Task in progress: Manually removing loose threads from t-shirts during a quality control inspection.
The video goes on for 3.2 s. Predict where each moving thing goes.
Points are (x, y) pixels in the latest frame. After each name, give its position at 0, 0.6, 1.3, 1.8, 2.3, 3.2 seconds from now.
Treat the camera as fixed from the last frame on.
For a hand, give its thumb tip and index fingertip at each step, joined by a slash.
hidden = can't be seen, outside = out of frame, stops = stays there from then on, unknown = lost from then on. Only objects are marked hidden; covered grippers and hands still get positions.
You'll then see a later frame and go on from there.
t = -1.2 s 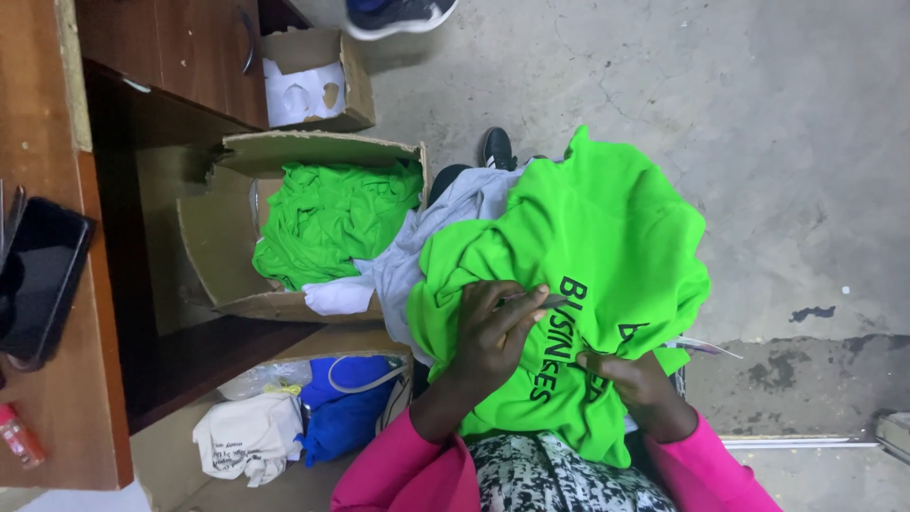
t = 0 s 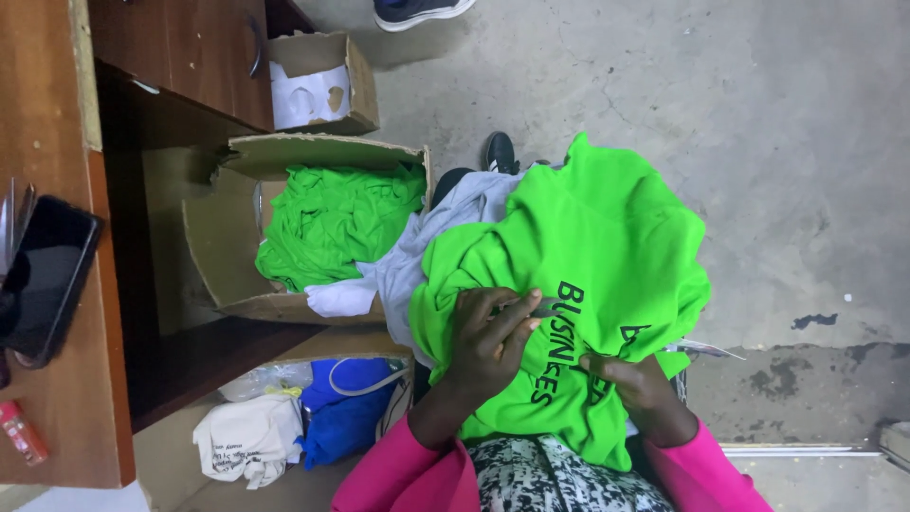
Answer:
green t-shirt with black lettering: (566, 296) (565, 297) (564, 299) (558, 299) (554, 293) (392, 131)
left hand: (532, 316)/(536, 294) (539, 315)/(542, 293) (536, 309)/(543, 292) (578, 471)/(597, 437) (479, 243)/(452, 202) (320, 240)/(319, 258)
right hand: (586, 365)/(578, 342) (575, 361)/(579, 305) (578, 363)/(580, 307) (646, 270)/(576, 269) (638, 291)/(579, 290) (689, 103)/(716, 41)

